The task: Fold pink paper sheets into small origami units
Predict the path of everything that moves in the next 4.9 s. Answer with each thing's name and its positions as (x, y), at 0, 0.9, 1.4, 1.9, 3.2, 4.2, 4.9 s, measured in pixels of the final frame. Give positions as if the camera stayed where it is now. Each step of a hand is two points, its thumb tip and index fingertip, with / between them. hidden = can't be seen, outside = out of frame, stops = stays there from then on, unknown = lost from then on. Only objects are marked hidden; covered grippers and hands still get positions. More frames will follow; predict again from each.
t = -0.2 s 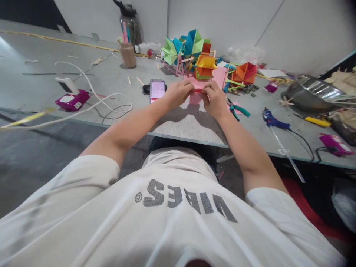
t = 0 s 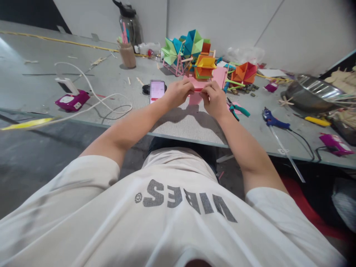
folded pink paper sheet: (196, 96) (196, 96) (196, 97) (195, 100) (197, 102) stops
left hand: (189, 90)/(192, 93) (196, 90)/(195, 90) (196, 90)/(195, 94) (191, 95)/(195, 97) (198, 94)/(193, 96) stops
right hand: (197, 90)/(197, 93) (198, 91)/(197, 93) (196, 93)/(196, 94) (192, 94)/(191, 94) (196, 97)/(195, 96) (195, 98)/(195, 96) (198, 97)/(195, 97)

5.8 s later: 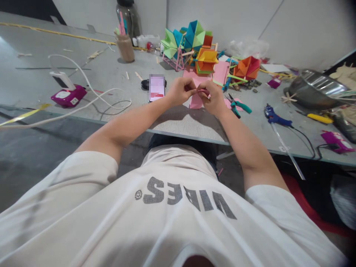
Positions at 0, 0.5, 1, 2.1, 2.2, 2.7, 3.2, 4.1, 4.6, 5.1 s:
folded pink paper sheet: (197, 99) (197, 99) (197, 99) (197, 96) (197, 96) (197, 94) (198, 93) stops
left hand: (203, 91)/(192, 92) (202, 91)/(193, 91) (201, 91)/(192, 91) (199, 87)/(192, 88) (199, 88)/(192, 88) (198, 85)/(192, 88) (198, 85)/(192, 86) (199, 84)/(191, 86) (197, 90)/(190, 92) (190, 88)/(192, 91)
right hand: (194, 92)/(195, 91) (193, 91)/(195, 91) (195, 92)/(195, 91) (197, 87)/(203, 87) (197, 88)/(203, 88) (205, 84)/(202, 85) (204, 84)/(204, 86) (206, 85)/(205, 87) (198, 92)/(202, 94) (202, 92)/(204, 95)

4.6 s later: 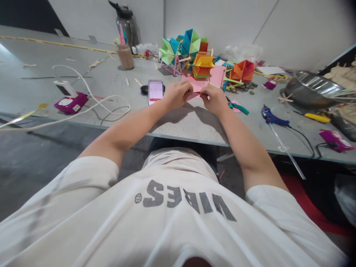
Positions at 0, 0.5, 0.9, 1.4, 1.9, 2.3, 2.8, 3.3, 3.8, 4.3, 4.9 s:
folded pink paper sheet: (194, 94) (194, 95) (193, 94) (194, 96) (195, 97) (194, 97) (196, 100) (196, 100) (197, 102) (200, 105) (201, 107)
left hand: (194, 94)/(188, 96) (188, 92)/(189, 95) (193, 89)/(188, 92) (193, 90)/(189, 90) (194, 90)/(188, 90) (194, 89)/(189, 90) (197, 96)/(190, 95) (198, 98)/(191, 94) (199, 99)/(195, 96) stops
right hand: (196, 96)/(200, 98) (200, 96)/(201, 98) (196, 95)/(199, 87) (198, 92)/(200, 93) (199, 92)/(202, 93) (200, 92)/(201, 94) (192, 94)/(195, 88) (190, 96)/(193, 89) (192, 95)/(197, 94) (193, 96)/(196, 99) (194, 94)/(195, 97)

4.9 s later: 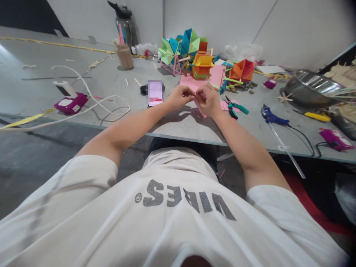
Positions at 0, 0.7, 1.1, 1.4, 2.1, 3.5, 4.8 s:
folded pink paper sheet: (200, 106) (199, 107) (197, 99) (197, 98) (192, 100) (191, 100) (197, 101)
left hand: (193, 99)/(193, 97) (191, 104)/(194, 101) (187, 103)/(195, 100) (189, 103)/(195, 101) (186, 105)/(189, 104) (187, 103)/(189, 105) (192, 97)/(189, 96)
right hand: (193, 94)/(194, 96) (192, 97)/(194, 97) (196, 100)/(193, 97) (198, 99)/(196, 97) (194, 102)/(190, 100) (192, 101)/(189, 100) (194, 94)/(195, 96)

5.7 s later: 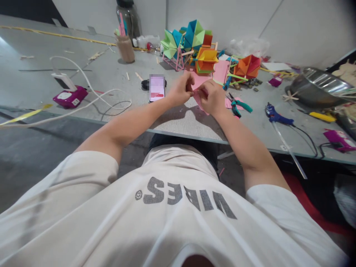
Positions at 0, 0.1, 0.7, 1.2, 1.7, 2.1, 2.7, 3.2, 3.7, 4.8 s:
folded pink paper sheet: (199, 98) (199, 98) (200, 100) (200, 100) (197, 94) (198, 97) (202, 99) (205, 92) (203, 89) (202, 91)
left hand: (194, 96)/(193, 86) (196, 96)/(193, 88) (200, 92)/(192, 92) (196, 91)/(191, 92) (194, 81)/(187, 85) (201, 85)/(193, 88) (206, 103)/(202, 95) (203, 98)/(198, 89) (203, 96)/(197, 86) (195, 88)/(195, 88)
right hand: (193, 89)/(195, 91) (194, 89)/(195, 91) (194, 87)/(196, 89) (194, 87)/(195, 89) (197, 89)/(198, 87) (199, 89)/(202, 90) (208, 85)/(204, 83) (207, 85)/(206, 73) (207, 90)/(202, 83) (208, 86)/(203, 86)

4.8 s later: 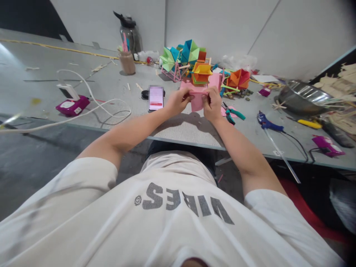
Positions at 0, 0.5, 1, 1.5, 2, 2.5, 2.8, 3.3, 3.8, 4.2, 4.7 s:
folded pink paper sheet: (197, 100) (197, 101) (198, 101) (199, 93) (200, 93) (201, 94) (200, 93) (199, 89) (198, 90) (198, 92) (197, 93)
left hand: (191, 98)/(192, 97) (193, 96)/(191, 100) (190, 103)/(187, 108) (189, 99)/(186, 103) (191, 105)/(190, 106) (194, 106)/(192, 108) (196, 106)/(193, 107) (193, 104)/(191, 104) (190, 103)/(189, 104) (190, 105)/(188, 105) (192, 106)/(188, 105)
right hand: (203, 96)/(199, 96) (202, 95)/(201, 98) (194, 98)/(202, 102) (196, 91)/(203, 87) (194, 96)/(204, 93) (189, 104)/(194, 101) (187, 102)/(196, 101) (196, 87)/(204, 99) (206, 80)/(211, 94) (210, 86)/(208, 93) (203, 87)/(207, 96)

